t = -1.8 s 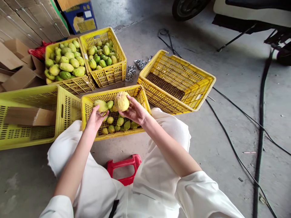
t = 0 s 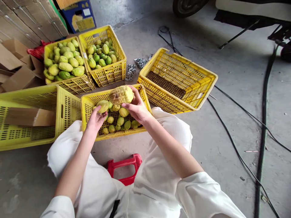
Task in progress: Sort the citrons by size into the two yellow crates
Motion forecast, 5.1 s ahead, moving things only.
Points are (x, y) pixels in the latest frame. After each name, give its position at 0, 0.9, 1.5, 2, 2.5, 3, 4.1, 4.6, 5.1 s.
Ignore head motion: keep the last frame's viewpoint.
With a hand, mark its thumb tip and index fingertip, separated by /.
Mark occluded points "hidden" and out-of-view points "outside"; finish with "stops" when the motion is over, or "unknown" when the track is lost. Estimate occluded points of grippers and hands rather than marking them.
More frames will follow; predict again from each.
large yellow citron with brown marks: (121, 95) (122, 96) (123, 96) (124, 97) (124, 96) (120, 102) (122, 96) (121, 96) (125, 93)
right hand: (121, 103)/(128, 88) (120, 103)/(131, 92) (120, 107)/(126, 95) (121, 104)/(127, 93) (120, 105)/(130, 93) (119, 103)/(127, 98) (124, 100)/(128, 94) (124, 99)/(128, 94) (126, 97)/(128, 94)

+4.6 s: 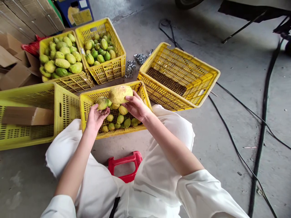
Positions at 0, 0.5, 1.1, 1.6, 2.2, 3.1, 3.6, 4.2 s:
small yellow-green citron: (102, 103) (103, 103) (105, 103) (102, 105) (102, 106) (102, 104) (102, 106) (98, 108)
large yellow citron with brown marks: (121, 94) (125, 91) (126, 93) (119, 98) (121, 94) (119, 98) (120, 97) (118, 109)
right hand: (124, 97)/(128, 92) (126, 94)/(128, 91) (124, 99)/(130, 88) (120, 101)/(125, 92) (122, 97)/(126, 95) (120, 100)/(124, 93) (120, 99)/(125, 91) (118, 109)/(124, 106)

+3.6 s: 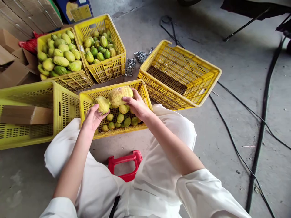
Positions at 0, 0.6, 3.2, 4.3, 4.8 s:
large yellow citron with brown marks: (121, 96) (118, 108) (46, 76) stops
right hand: (121, 98)/(125, 90) (118, 108)/(124, 105) (122, 127)/(120, 124) (123, 129)/(122, 126) (122, 130)/(122, 127)

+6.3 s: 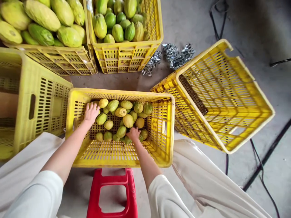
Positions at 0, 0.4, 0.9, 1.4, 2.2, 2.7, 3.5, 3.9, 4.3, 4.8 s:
large bumpy yellow-green citron: (94, 105) (94, 106) (94, 150) (110, 156) (117, 130) (118, 126) (116, 124) (117, 121) (114, 122) (111, 122)
small green citron: hidden hidden (129, 131) (147, 161) (157, 149) (167, 139) (156, 153) (154, 139) (150, 138) (148, 139)
left hand: (95, 110)/(101, 107) (97, 117)/(99, 109) (100, 159)/(91, 146) (104, 162)/(106, 160) (117, 148)/(114, 136) (121, 154)/(111, 134) (112, 138)/(110, 133) (111, 139)/(110, 126) (108, 137)/(110, 129) (107, 139)/(109, 127)
right hand: (127, 133)/(129, 131) (126, 132)/(128, 129) (125, 131)/(131, 129) (141, 176)/(144, 145) (154, 172)/(156, 130) (183, 167)/(162, 120) (158, 177)/(158, 130) (171, 160)/(162, 121) (160, 158)/(156, 120) (145, 158)/(144, 128)

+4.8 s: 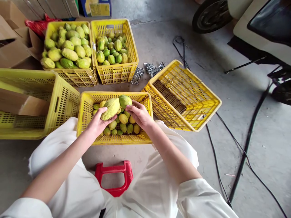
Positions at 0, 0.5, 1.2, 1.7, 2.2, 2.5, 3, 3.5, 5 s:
left hand: (108, 107)/(109, 105) (105, 104)/(103, 102) (108, 105)/(108, 102) (109, 107)/(108, 103) (107, 103)/(108, 102) (108, 104)/(108, 103) (111, 107)/(108, 107) (106, 105)/(107, 102) (110, 106)/(108, 106)
right hand: (123, 107)/(125, 102) (129, 102)/(134, 97) (126, 103)/(126, 99) (127, 103)/(131, 96) (131, 98)/(133, 99) (130, 98)/(131, 99) (129, 100)/(128, 99) (126, 106)/(128, 99) (127, 103)/(129, 99)

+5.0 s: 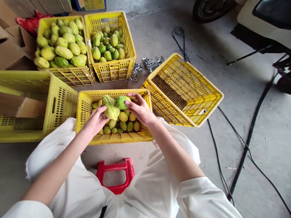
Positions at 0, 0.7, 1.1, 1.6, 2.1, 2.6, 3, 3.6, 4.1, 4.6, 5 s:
small green citron: (122, 102) (124, 100) (126, 98) (127, 99) (126, 98) (125, 99) (126, 99) (124, 98) (126, 98) (124, 101) (138, 93)
right hand: (123, 102)/(126, 97) (124, 101)/(125, 94) (125, 98)/(128, 94) (123, 103)/(128, 96) (125, 100)/(129, 95) (122, 104)/(126, 94) (128, 101)/(131, 93) (127, 100)/(126, 92) (124, 103)/(126, 91) (122, 105)/(124, 97) (141, 91)/(139, 93)

